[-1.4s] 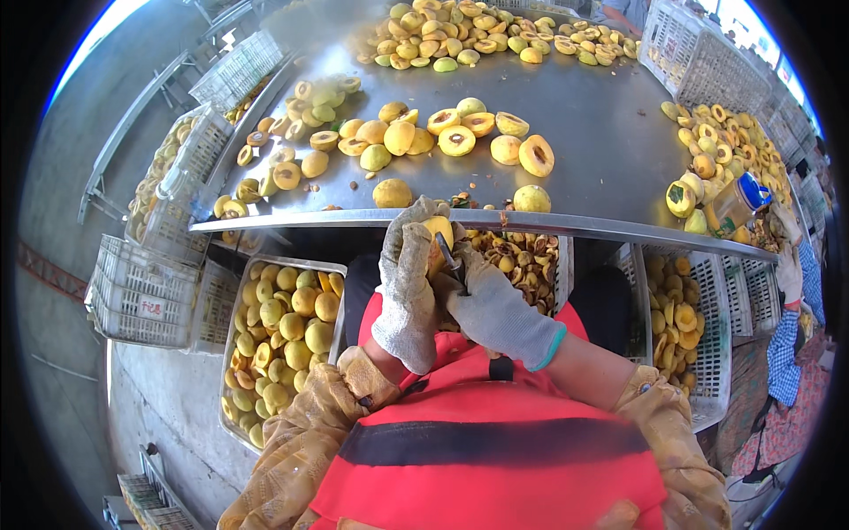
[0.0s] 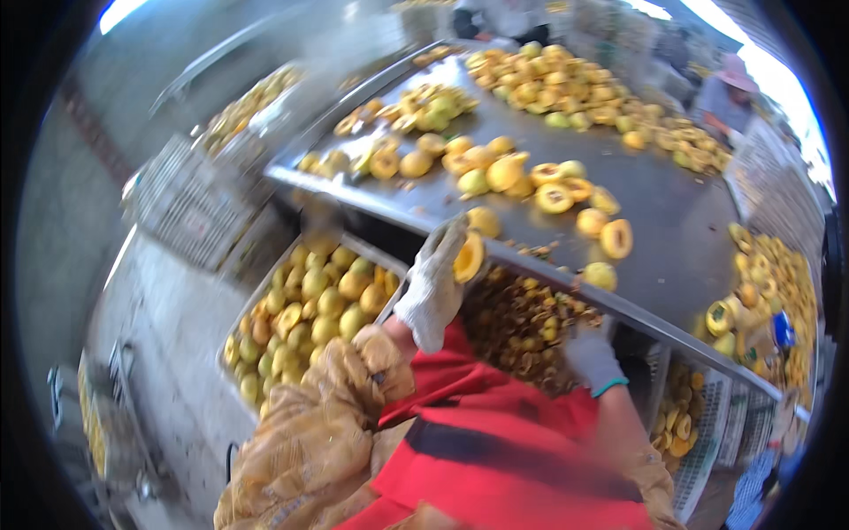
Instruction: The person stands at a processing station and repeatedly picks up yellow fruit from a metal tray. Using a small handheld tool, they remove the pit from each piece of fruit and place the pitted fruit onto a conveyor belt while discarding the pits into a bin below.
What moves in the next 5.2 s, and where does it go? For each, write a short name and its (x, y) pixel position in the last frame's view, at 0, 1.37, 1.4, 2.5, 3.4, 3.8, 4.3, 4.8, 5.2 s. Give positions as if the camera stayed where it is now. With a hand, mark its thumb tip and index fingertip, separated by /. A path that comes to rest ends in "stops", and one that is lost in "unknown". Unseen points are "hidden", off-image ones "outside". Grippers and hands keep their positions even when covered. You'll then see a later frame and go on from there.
small metal pitting tool: hidden (546, 344) (546, 345) (590, 318) (552, 296) (534, 300) (532, 325) (542, 334) (579, 335)
orange-yellow peach half: (483, 223) (483, 223) (483, 223) (523, 223) (513, 271) (523, 279) (535, 306) (552, 300) (480, 273)
left hand: (470, 261)/(465, 225) (389, 227)/(374, 197) (426, 217)/(416, 185) (536, 212)/(525, 202) (492, 245)/(519, 248) (523, 276)/(525, 252) (548, 291)/(544, 301) (550, 273)/(562, 270) (456, 250)/(478, 243)
right hand: (564, 337)/(571, 334) (538, 351)/(543, 356) (540, 350)/(546, 354) (575, 334)/(571, 340) (541, 313)/(546, 309) (521, 317)/(527, 313) (514, 357)/(523, 356) (525, 361)/(530, 369) (564, 351)/(565, 353)

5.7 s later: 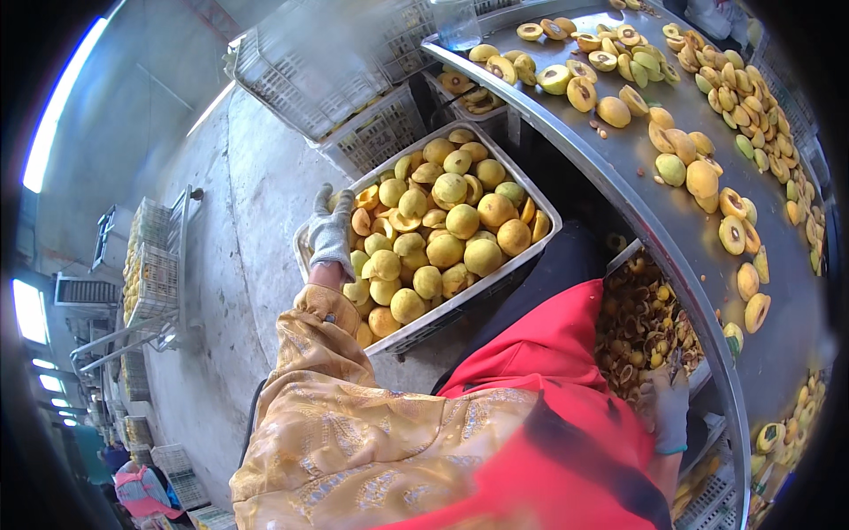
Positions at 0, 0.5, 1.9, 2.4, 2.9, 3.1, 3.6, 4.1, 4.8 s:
small metal pitting tool: (673, 367) (684, 367) (745, 360) (744, 352) (803, 361) (767, 368) (700, 358) (686, 358) hidden
greenish-yellow peach half: (732, 338) (732, 338) hidden hidden (784, 378) (742, 377) (708, 345) (692, 339) (699, 351)
left hand: (348, 191)/(331, 187) (385, 211)/(370, 188) (722, 379)/(720, 357) (632, 301)/(639, 286) (708, 317)/(711, 337) (730, 308)/(750, 363) (708, 335)/(712, 296) (688, 338)/(699, 299) (706, 363)/(711, 333)
right hand: (657, 373)/(657, 372) (665, 375)/(667, 372) (726, 383)/(743, 373) (728, 376)/(742, 368) (801, 373)/(786, 349) (752, 380)/(742, 359) (684, 373)/(694, 359) (664, 375)/(656, 361) (654, 379)/(654, 401)

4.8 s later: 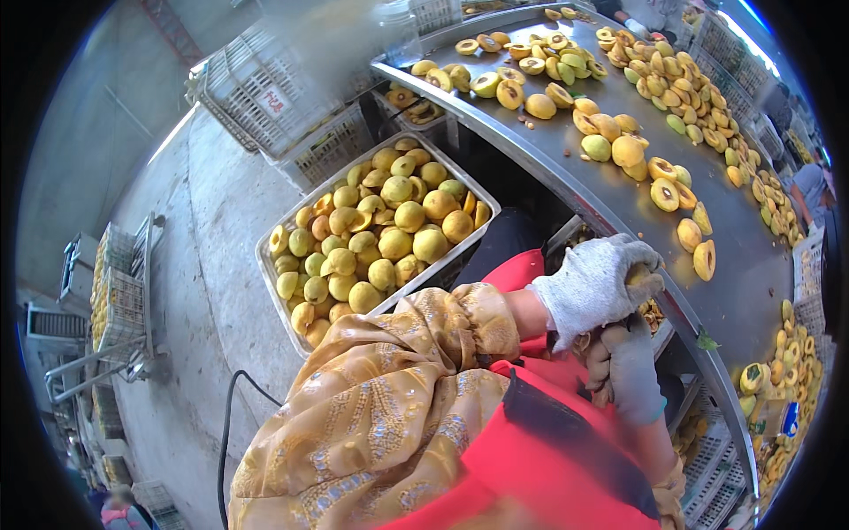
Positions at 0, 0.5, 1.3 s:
greenish-yellow peach half: (639, 276) (440, 249) (281, 235)
left hand: (652, 290)/(651, 264) (639, 321)/(640, 320) (278, 230)/(272, 227)
right hand: (605, 318)/(611, 337) (605, 353)/(609, 362) (628, 330)/(621, 340)

